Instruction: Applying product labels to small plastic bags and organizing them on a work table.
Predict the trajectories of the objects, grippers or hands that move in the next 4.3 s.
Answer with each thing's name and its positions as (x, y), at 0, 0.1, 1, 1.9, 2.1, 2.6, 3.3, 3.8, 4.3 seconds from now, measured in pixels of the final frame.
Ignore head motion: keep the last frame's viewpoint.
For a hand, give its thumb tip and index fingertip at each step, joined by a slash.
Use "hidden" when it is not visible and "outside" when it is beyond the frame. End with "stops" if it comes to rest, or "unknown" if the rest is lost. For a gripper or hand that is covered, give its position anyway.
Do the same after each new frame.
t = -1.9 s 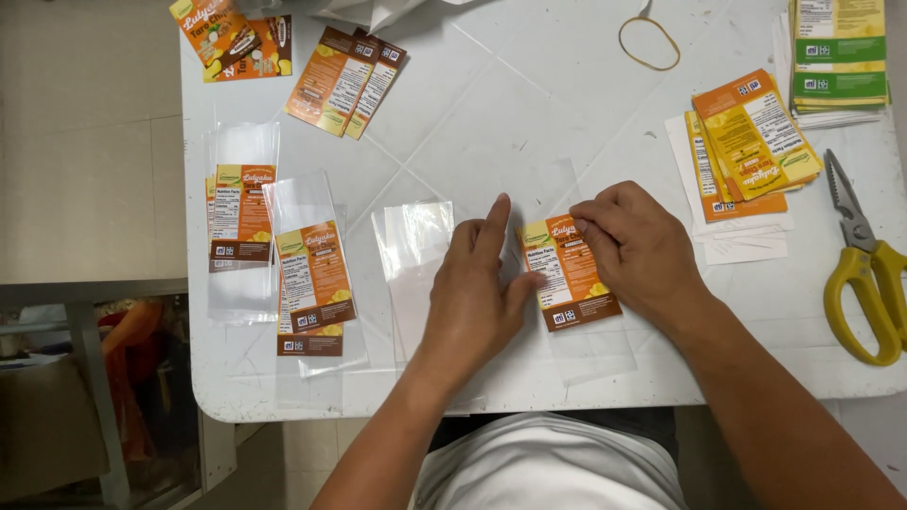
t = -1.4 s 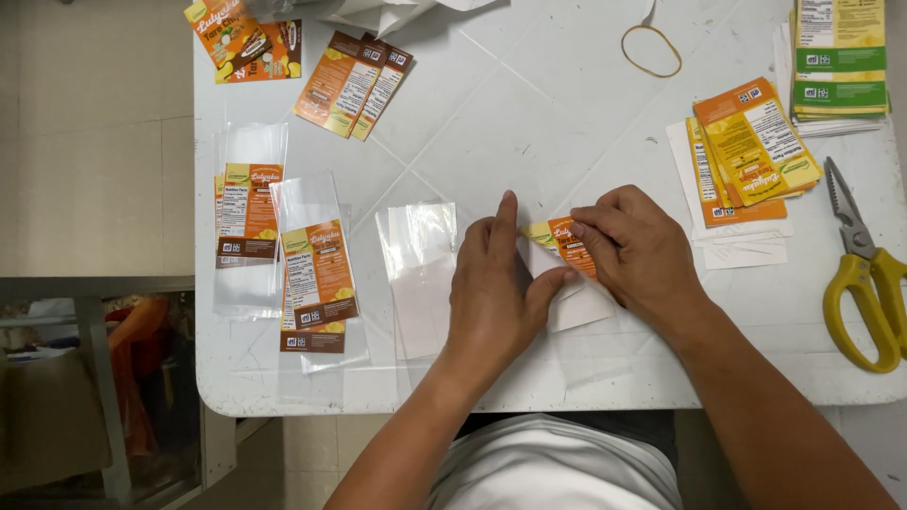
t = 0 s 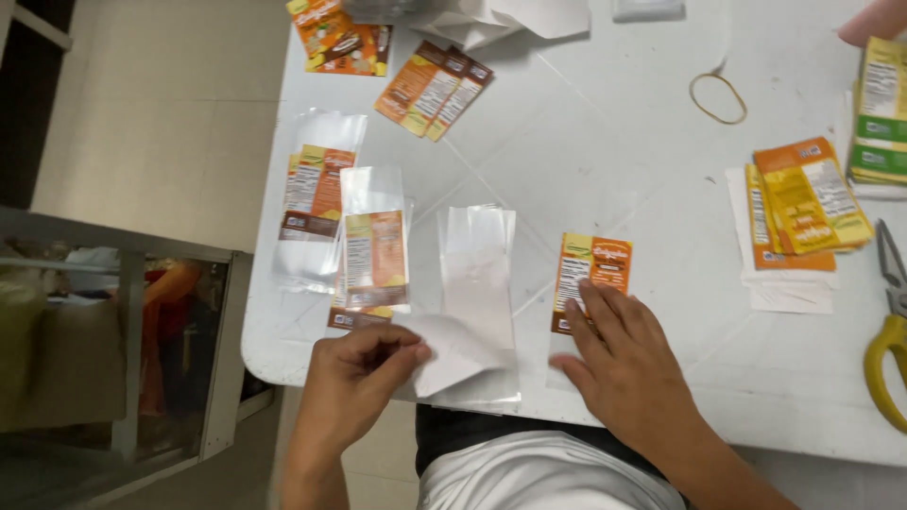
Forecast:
orange and brown product label: (592, 283) (587, 288) (362, 255) (421, 227) stops
clear plastic bag: (591, 292) (590, 295) (372, 257) (412, 234) stops
white label backing paper: (453, 351) (455, 329) (224, 216) outside stops
orange and brown product label: (421, 88) (421, 88) (421, 88) (421, 88) (445, 75) (438, 81) (411, 74) (493, 252) (604, 323)
clear plastic bag: (478, 295) (478, 295) (478, 295) (478, 295) (478, 295) (478, 295) (619, 274) (620, 283) (633, 274)
left hand: (427, 353)/(425, 351) (414, 338)/(414, 335) (206, 309)/(223, 280) (498, 39)/outside (451, 94)/(437, 73) (456, 131)/(439, 112) (387, 93)/(388, 60) (463, 245)/(444, 207) (594, 320)/(606, 314)
right hand: (556, 353)/(570, 314) (549, 403)/(571, 319) (375, 327)/(376, 289) (632, 304)/(638, 278) (628, 304)/(635, 280) (507, 436)/(522, 360) (688, 374)/(687, 361) (629, 386)/(633, 383) (623, 332)/(620, 302)

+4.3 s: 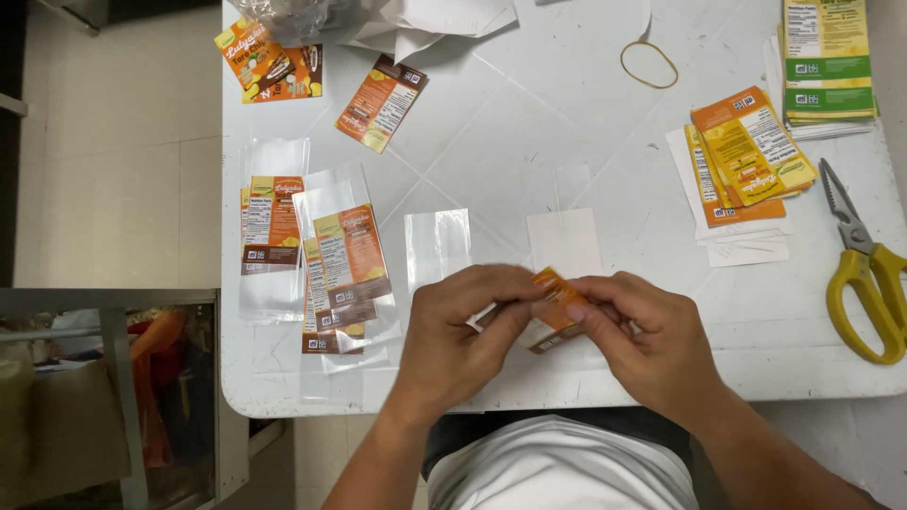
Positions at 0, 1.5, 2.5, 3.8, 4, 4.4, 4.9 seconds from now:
orange and brown product label: (554, 309) (554, 334) stops
left hand: (537, 309)/(547, 301) (581, 317)/(546, 329) stops
right hand: (575, 314)/(567, 285) (604, 323)/(634, 304) (602, 319)/(625, 304) (607, 317)/(639, 297) (606, 315)/(640, 294) (606, 313)/(639, 293) (602, 317)/(636, 299)

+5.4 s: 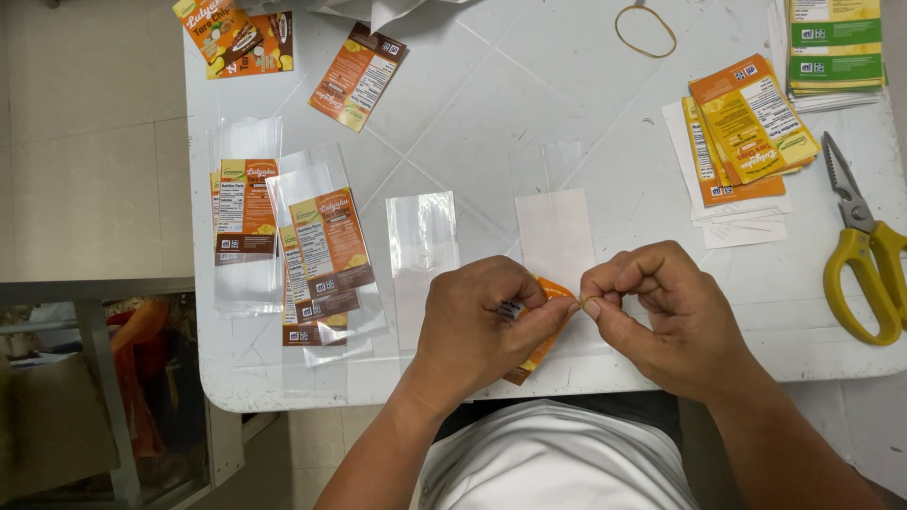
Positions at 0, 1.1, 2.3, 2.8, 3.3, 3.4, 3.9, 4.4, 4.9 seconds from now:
orange and brown product label: (536, 323) (540, 255) (518, 262) (521, 258) (523, 255) (528, 254) (539, 253) (552, 324) (563, 291)
left hand: (570, 301)/(528, 324) (575, 299)/(583, 294) (562, 302)/(564, 308) (558, 303)/(552, 310) (569, 305)/(564, 309) (573, 304)/(566, 312) (564, 311)/(560, 318) (527, 303)/(530, 310) (548, 274)/(543, 263)
right hand: (593, 307)/(628, 292) (607, 287)/(647, 267) (590, 294)/(611, 303) (587, 303)/(629, 289) (591, 306)/(626, 294) (591, 307)/(630, 297) (593, 308)/(638, 298) (568, 348)/(542, 332) (575, 290)/(561, 303)

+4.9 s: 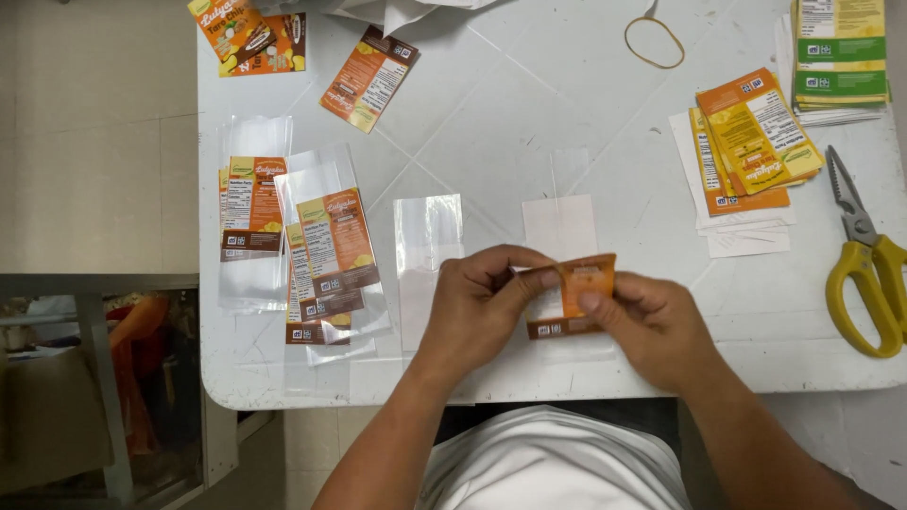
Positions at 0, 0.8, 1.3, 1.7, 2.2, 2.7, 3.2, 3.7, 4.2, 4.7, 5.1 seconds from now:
orange and brown product label: (571, 296) (560, 250) (559, 252) (560, 252) (560, 252) (561, 252) (560, 252) (561, 239) (563, 246) (571, 271) (567, 270)
clear plastic bag: (560, 238) (565, 257) (564, 257) (565, 256) (565, 257) (567, 261) (568, 259) (568, 260) (562, 258) (570, 282) (566, 280)
white label backing paper: hidden hidden hidden hidden hidden hidden hidden (560, 275) (413, 323) outside outside
left hand: (557, 279)/(551, 268) (549, 264)/(541, 236) (556, 273)/(540, 231) (556, 269)/(543, 226) (556, 269)/(543, 225) (554, 271)/(542, 226) (513, 250)/(516, 201) (536, 277)/(479, 183) (400, 328)/(355, 341) (378, 64)/(376, 45) (395, 96)/(392, 62)
right hand: (583, 296)/(568, 309) (597, 262)/(610, 266) (599, 265)/(611, 268) (600, 264)/(611, 267) (598, 263)/(611, 265) (568, 207)/(609, 187) (571, 204)/(571, 199) (576, 207)/(572, 208) (530, 302)/(543, 253) (553, 338)/(551, 277) (551, 337)/(553, 279)

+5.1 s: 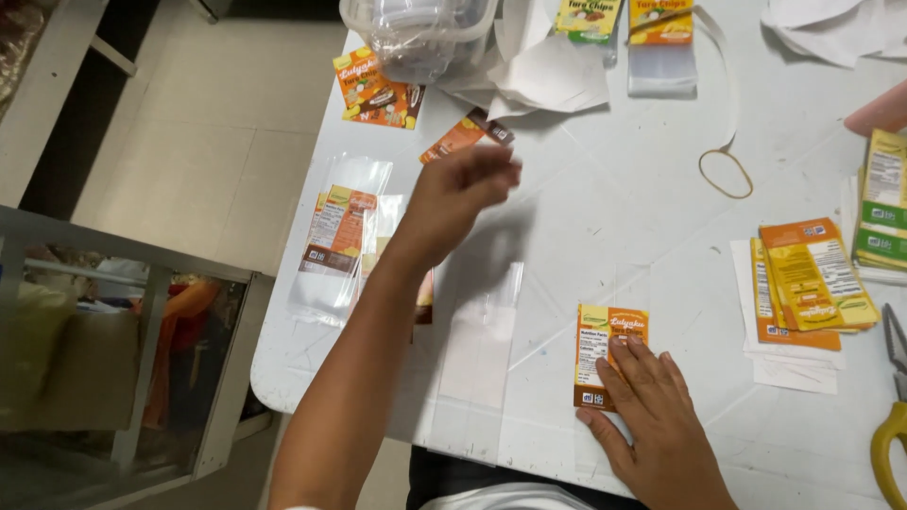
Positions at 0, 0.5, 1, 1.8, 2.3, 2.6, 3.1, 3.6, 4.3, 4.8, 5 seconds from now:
orange and brown product label: (612, 357) (616, 364) (577, 344) (398, 295) stops
clear plastic bag: (612, 367) (614, 372) (564, 349) (398, 297) stops
orange and brown product label: (466, 137) (466, 137) (466, 137) (466, 137) (466, 137) (466, 137) (473, 145) (475, 266) (592, 398) (580, 398) (581, 399)
clear plastic bag: (478, 358) (478, 358) (478, 358) (474, 354) (576, 361) (613, 365) (611, 367) (616, 365) (635, 366) stops
left hand: (507, 174)/(508, 145) (599, 486)/(601, 424) (472, 401)/(519, 382) (493, 500)/(489, 420) (582, 452)/(591, 427) (627, 489)/(610, 415) (474, 176)/(432, 148) (473, 258)/(468, 216) (596, 402)/(603, 400) (613, 397)/(589, 399) (617, 400)/(589, 402)
right hand: (587, 418)/(602, 362) (638, 402)/(635, 355) (702, 392)/(693, 361) (667, 396)/(667, 363) (670, 398)/(671, 364) (632, 405)/(638, 365) (616, 406)/(624, 370) (613, 405)/(622, 372) (631, 413)/(640, 391) (635, 412)/(647, 397) (636, 414)/(657, 402)

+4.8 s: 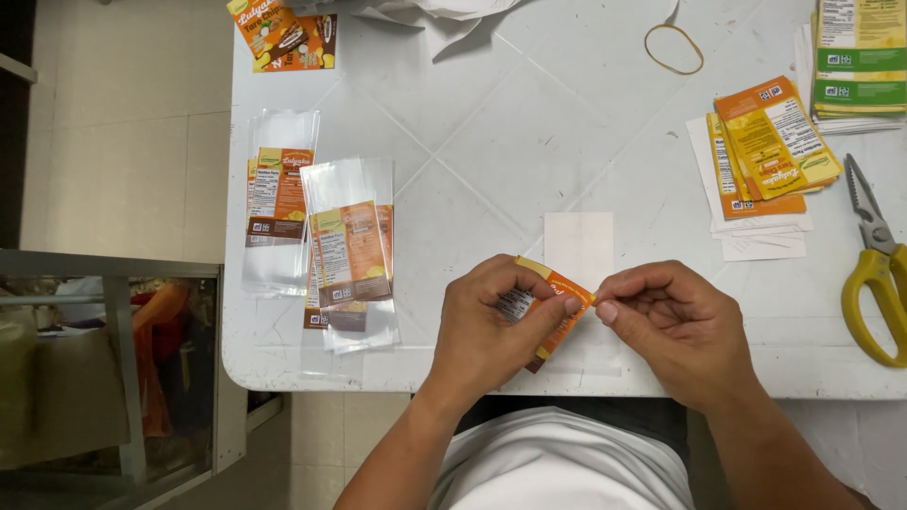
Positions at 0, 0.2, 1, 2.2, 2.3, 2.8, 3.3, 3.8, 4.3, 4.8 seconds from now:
orange and brown product label: (546, 309) (547, 310) (551, 304) (558, 296) (558, 296) (562, 294) (571, 282) (572, 257) stops
left hand: (574, 299)/(551, 307) (578, 301)/(552, 310) (593, 306)/(562, 313) (591, 300)/(561, 310) (593, 298)/(560, 310) (594, 294)/(567, 306) (606, 291)/(578, 287) (608, 301)/(610, 297) (601, 296)/(601, 298) (601, 304)/(592, 311)
right hand: (604, 311)/(612, 293) (605, 313)/(623, 296) (611, 316)/(649, 315) (614, 311)/(644, 317) (615, 310)/(645, 316) (615, 309)/(643, 313) (626, 306)/(671, 299) (632, 301)/(681, 296) (626, 299)/(668, 308) (624, 310)/(673, 306)

